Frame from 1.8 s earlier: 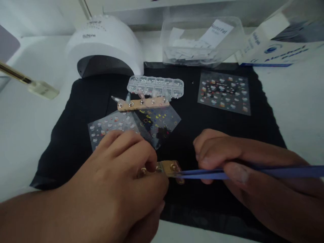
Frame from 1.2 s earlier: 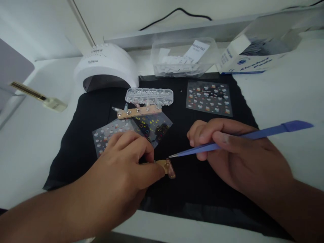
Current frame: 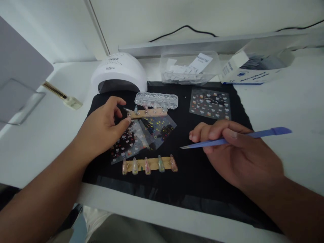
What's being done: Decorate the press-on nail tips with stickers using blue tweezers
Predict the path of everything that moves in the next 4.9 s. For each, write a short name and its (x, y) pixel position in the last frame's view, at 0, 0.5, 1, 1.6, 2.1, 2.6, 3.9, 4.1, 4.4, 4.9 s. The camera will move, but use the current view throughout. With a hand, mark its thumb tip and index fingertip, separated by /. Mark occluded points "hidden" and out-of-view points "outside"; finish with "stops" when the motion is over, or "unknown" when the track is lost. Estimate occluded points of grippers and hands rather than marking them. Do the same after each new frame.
blue tweezers: (237, 138) (233, 136) (292, 152) hidden hidden hidden (210, 157) (216, 157) (216, 164) hidden
clear sheet of colorful doodle stickers: (157, 128) (157, 127) (155, 111) hidden (154, 114) (149, 126) (139, 123) (141, 119) (145, 120) (148, 123)
left hand: (129, 119)/(126, 106) (140, 135)/(143, 117) (141, 126)/(142, 124) (135, 139)/(136, 133) (136, 136)/(148, 133) (150, 150)/(152, 136) (141, 139)/(147, 133) (142, 139)/(148, 132) (145, 146)/(152, 135) (147, 150)/(149, 139)
right hand: (224, 127)/(217, 142) (221, 126)/(214, 139) (275, 138)/(247, 155) unknown

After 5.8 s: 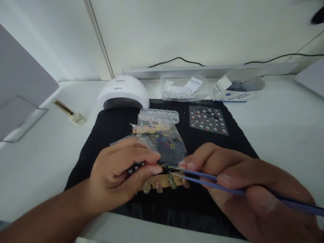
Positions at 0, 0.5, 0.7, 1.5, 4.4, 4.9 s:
blue tweezers: (248, 190) (244, 196) (241, 196) (237, 195) hidden hidden
clear sheet of colorful doodle stickers: (162, 142) (163, 142) (162, 143) (161, 143) (169, 146) (167, 145)
left hand: (161, 167)/(164, 164) (158, 168)/(160, 164) (157, 168)/(162, 166) (156, 171)/(164, 169) (162, 187)/(165, 181) (162, 182)/(164, 177)
right hand: (253, 190)/(222, 187) (234, 190)/(213, 191) (237, 203)/(211, 198) (245, 212)/(216, 199) unknown

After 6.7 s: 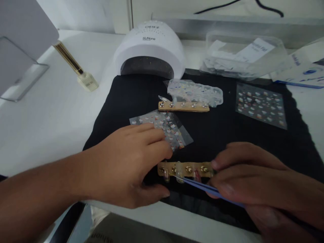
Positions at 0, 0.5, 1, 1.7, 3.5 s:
left hand: (165, 180)/(166, 162) (164, 174)/(163, 166) (164, 175)/(163, 165) (165, 174)/(162, 166) (158, 170)/(161, 184)

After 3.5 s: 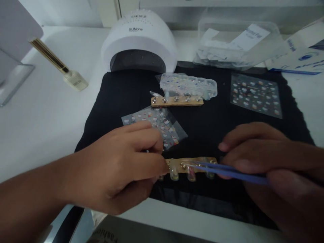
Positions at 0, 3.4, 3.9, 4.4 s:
blue tweezers: hidden outside outside (311, 113)

